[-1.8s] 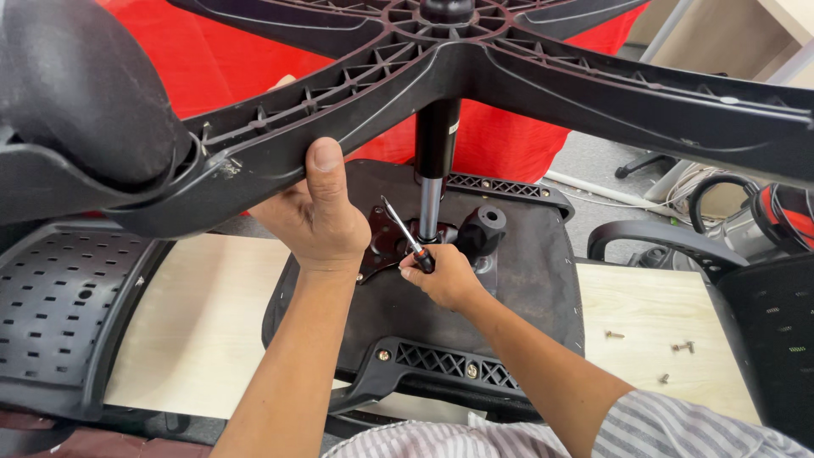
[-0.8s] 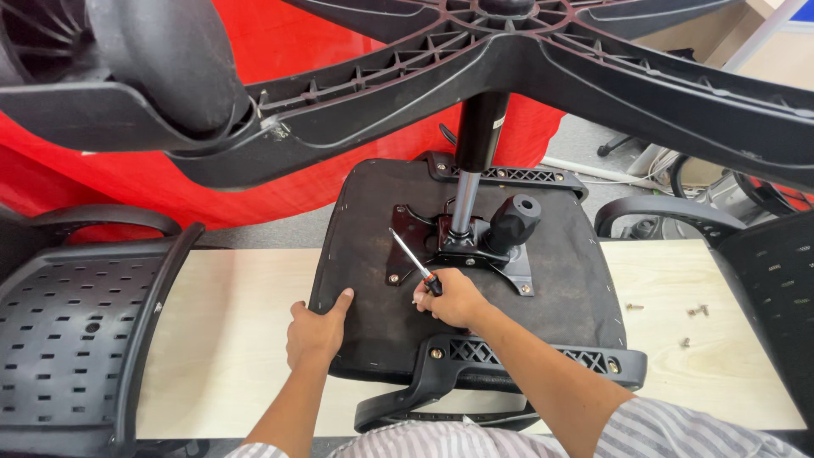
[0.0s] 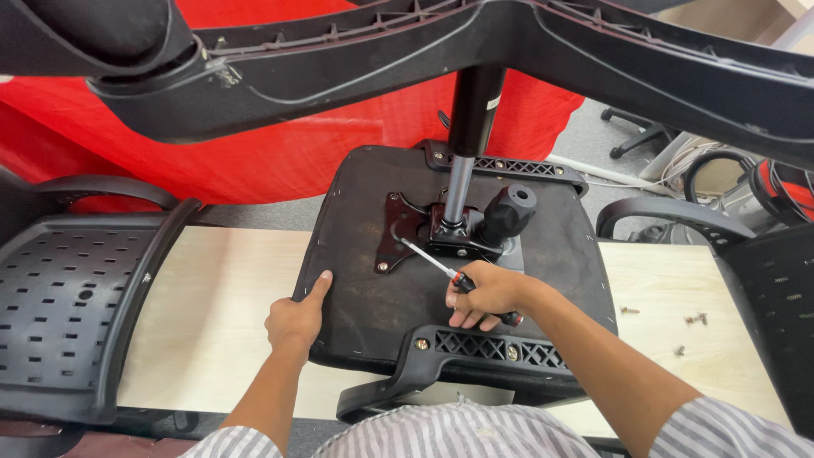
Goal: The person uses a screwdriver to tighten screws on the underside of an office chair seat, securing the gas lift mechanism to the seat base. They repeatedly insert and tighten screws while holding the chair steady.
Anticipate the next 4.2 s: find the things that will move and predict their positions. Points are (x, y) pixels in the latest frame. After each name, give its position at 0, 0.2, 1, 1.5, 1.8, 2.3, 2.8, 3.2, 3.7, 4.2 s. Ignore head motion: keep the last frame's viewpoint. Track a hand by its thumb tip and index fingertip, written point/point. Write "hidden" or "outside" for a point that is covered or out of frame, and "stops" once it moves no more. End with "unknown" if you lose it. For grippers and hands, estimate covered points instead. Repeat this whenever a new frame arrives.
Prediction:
screwdriver with black and red handle: (454, 275) (488, 289) (430, 204) (390, 146) (407, 179) (406, 156) (394, 163) (392, 172) (400, 169) (402, 167)
black swivel office chair with five-leg base: (452, 219) (453, 220) (456, 190) (435, 184) (434, 179) (452, 212) stops
left hand: (331, 277)/(313, 312) (327, 280)/(310, 317) (335, 275)/(295, 286) (387, 120)/(336, 83) (326, 77)/(337, 102) (353, 157)/(355, 166) (379, 225)/(384, 221) (381, 217)/(386, 207) (395, 225)/(395, 180) (398, 221)/(398, 188)
right hand: (454, 302)/(453, 303) (487, 309)/(491, 314) (429, 231)/(429, 233) (395, 207)/(412, 210) (396, 200)/(406, 195) (403, 186)/(412, 180) (402, 193)/(405, 184) (404, 192)/(401, 183) (404, 198)/(400, 193) (398, 183)/(398, 190)

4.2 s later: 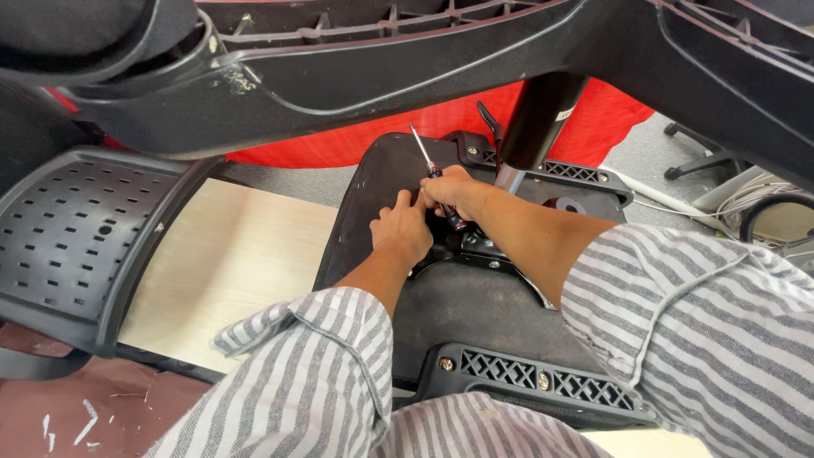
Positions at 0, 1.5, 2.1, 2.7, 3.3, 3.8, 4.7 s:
screwdriver with black and red handle: (432, 169) (444, 140) (443, 139) (439, 140) (437, 138) stops
right hand: (425, 186)/(424, 193) (447, 118)/(468, 96) (443, 118)/(465, 95) (442, 118)/(452, 75) (439, 122)/(449, 82) (440, 109)/(449, 84) (431, 113)/(441, 93)

